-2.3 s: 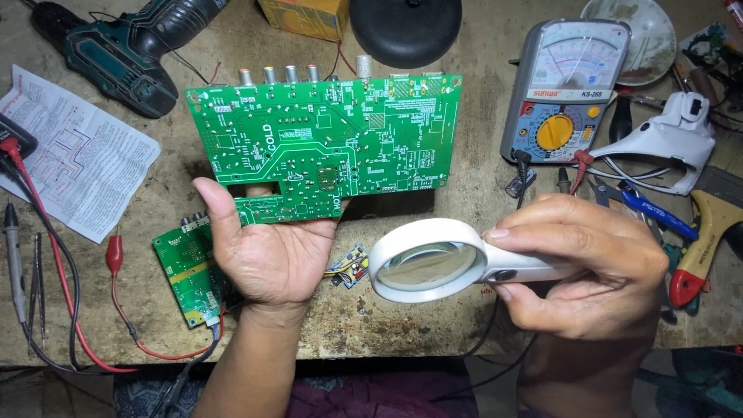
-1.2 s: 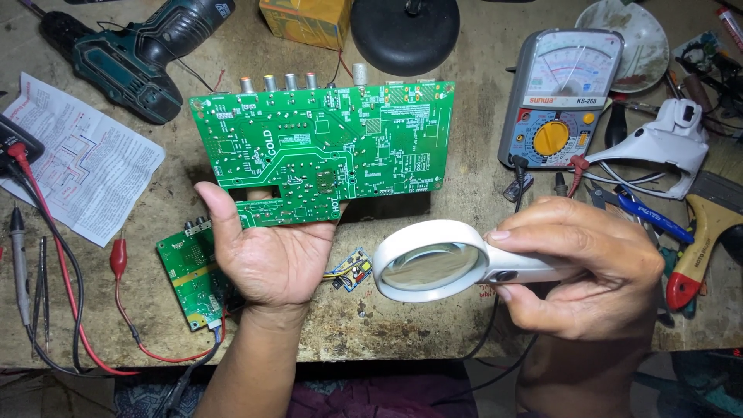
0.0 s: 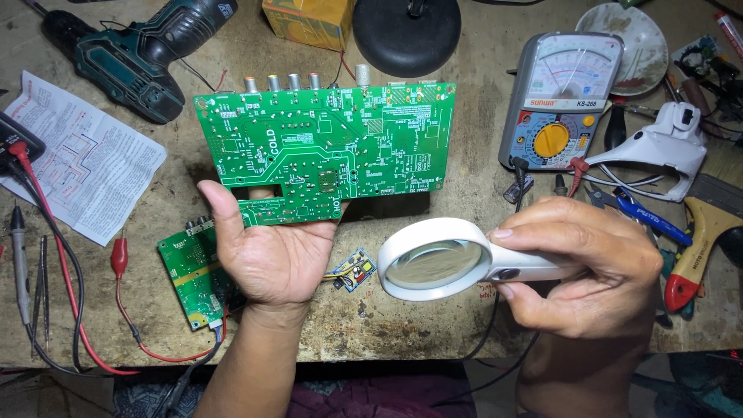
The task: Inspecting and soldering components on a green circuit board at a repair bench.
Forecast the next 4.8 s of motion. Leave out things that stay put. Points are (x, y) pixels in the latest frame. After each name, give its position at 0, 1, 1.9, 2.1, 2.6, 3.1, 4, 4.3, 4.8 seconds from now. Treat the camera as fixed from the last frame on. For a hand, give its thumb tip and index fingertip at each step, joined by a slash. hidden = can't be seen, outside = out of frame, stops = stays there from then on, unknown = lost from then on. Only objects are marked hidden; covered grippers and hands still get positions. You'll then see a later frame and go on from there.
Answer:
green circuit board with rectangular cutout: (325, 147) (329, 145) (328, 146) (328, 146) (330, 147) (348, 149) (390, 148) (405, 166) (398, 170)
white magnifying glass: (459, 259) (461, 251) (459, 251) (457, 253) (455, 249) (525, 110) (486, 127) (453, 143) (460, 134)
left hand: (207, 185)/(262, 126) (206, 183)/(264, 120) (203, 184)/(255, 126) (203, 183)/(255, 129) (204, 182)/(256, 128) (210, 180)/(283, 129) (313, 171)/(322, 146) (373, 180)/(337, 152) (386, 215)/(341, 164)
right hand: (490, 275)/(501, 236) (494, 267)/(504, 228) (492, 270)/(500, 230) (487, 270)/(497, 232) (484, 269)/(493, 228) (516, 164)/(501, 137) (448, 182)/(476, 133) (442, 187)/(476, 173) (448, 177)/(481, 161)

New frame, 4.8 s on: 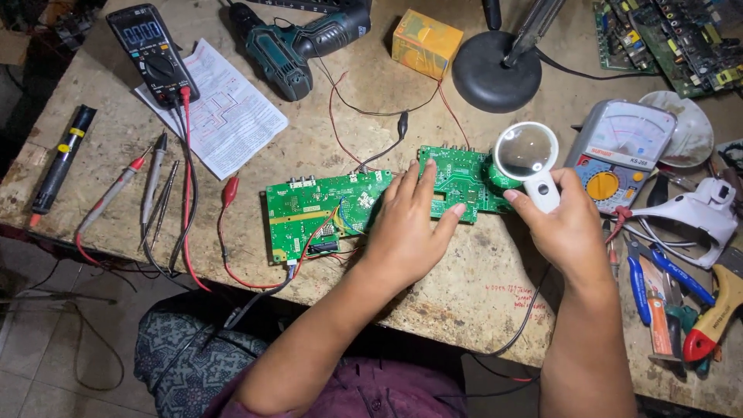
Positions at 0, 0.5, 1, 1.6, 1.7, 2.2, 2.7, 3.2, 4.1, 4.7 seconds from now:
white magnifying glass: (529, 163) (538, 160) (415, 244) (397, 258) (400, 259) (407, 260) (406, 260) (409, 260) (418, 258) (466, 212)
green circuit board with yellow stripe and wires: (325, 214) (325, 214) (333, 202) (328, 187) (330, 185) (338, 177) (341, 177) (342, 184) (335, 206) (339, 206)
left hand: (460, 207)/(430, 162) (306, 277)/(247, 202) (323, 263)/(279, 178) (324, 251)/(283, 182) (328, 252)/(283, 186) (331, 244)/(287, 192) (328, 246)/(288, 194) (328, 251)/(288, 184) (291, 273)/(269, 180) (285, 269)/(261, 176)
right hand: (512, 195)/(540, 189) (519, 193)/(547, 186) (421, 279)/(433, 260) (415, 273)/(421, 254) (418, 275)/(426, 253) (424, 271)/(433, 252) (423, 270)/(433, 251) (427, 272)/(438, 251) (424, 282)/(425, 253) (438, 269)/(460, 247)

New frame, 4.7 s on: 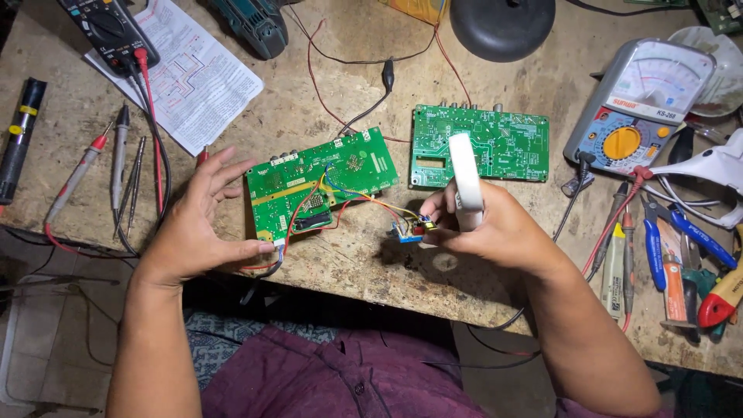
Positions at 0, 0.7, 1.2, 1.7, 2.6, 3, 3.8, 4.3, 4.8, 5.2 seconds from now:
white magnifying glass: (466, 180) (507, 148) (459, 194) (417, 225) (409, 233) stops
small blue circuit module: (412, 229) (423, 193) (410, 249) (406, 245) (397, 238) stops
left hand: (271, 251)/(235, 150) (257, 225)/(229, 151) (278, 256)/(244, 160) (279, 250)/(249, 164) (282, 245)/(253, 178) (281, 245)/(253, 179) (281, 245)/(253, 179) (282, 245)/(254, 179) (280, 245)/(253, 178) (281, 248)/(249, 175)
right hand: (436, 243)/(460, 219) (452, 187)/(464, 186) (423, 272)/(440, 238) (417, 267)/(423, 228) (427, 241)/(436, 217) stops

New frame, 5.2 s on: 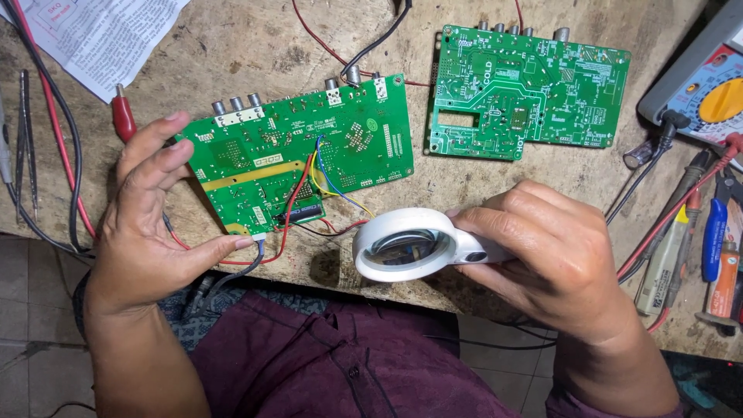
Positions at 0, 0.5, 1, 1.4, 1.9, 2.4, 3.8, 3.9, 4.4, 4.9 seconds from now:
left hand: (250, 241)/(185, 148) (250, 241)/(187, 149) (249, 240)/(188, 150) (250, 241)/(192, 157) (250, 240)/(193, 159) (252, 241)/(194, 158) stops

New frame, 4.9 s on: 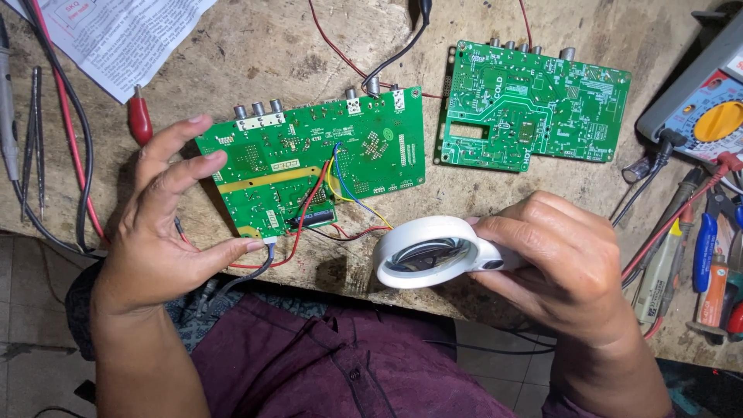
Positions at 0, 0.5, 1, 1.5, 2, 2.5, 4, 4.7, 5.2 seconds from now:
white magnifying glass: (440, 252) (530, 143) (477, 147) (503, 149) (466, 167) (447, 193) (437, 257) stops
left hand: (262, 242)/(221, 159) (259, 243)/(222, 156) (255, 256)/(213, 147) (249, 257)/(213, 135) (256, 261)/(213, 140) (260, 261)/(219, 159) (264, 253)/(225, 175) stops
right hand: (463, 266)/(474, 228) (504, 191)/(523, 171) (452, 210)/(450, 143) (458, 215)/(459, 190) (453, 228)/(431, 190) (453, 241)/(471, 206) (468, 277)/(464, 249) stops

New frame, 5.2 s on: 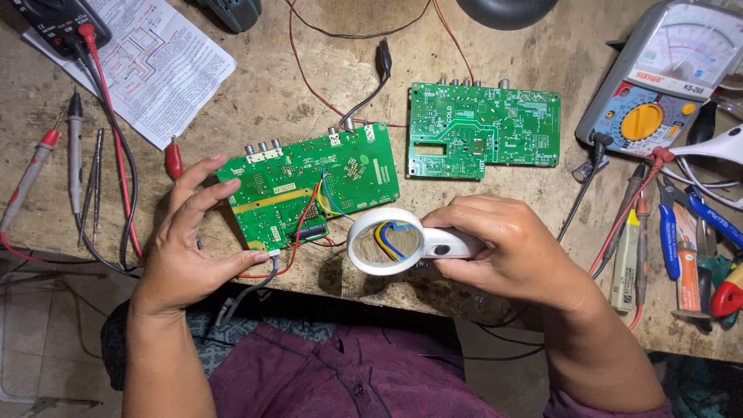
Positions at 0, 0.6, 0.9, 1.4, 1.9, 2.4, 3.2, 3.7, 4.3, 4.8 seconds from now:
white magnifying glass: (402, 242) (401, 241) (402, 241) (402, 242) (409, 228) (416, 203) (413, 83) (423, 103) (420, 111) (418, 110)
green circuit board with yellow stripe and wires: (310, 181) (309, 181) (309, 180) (312, 183) (317, 182) (312, 184) (327, 187) stops
left hand: (266, 255)/(237, 184) (265, 255)/(236, 184) (266, 255)/(237, 184) (268, 257)/(236, 182) (267, 261)/(241, 182) (243, 266)/(253, 164) outside outside outside outside
right hand: (431, 255)/(424, 230) (430, 254)/(424, 230) (430, 255)/(423, 231) (429, 256)/(427, 233) (432, 250)/(427, 219) (434, 230)/(432, 200) (402, 123)/(421, 99) (414, 136)/(433, 114) stops

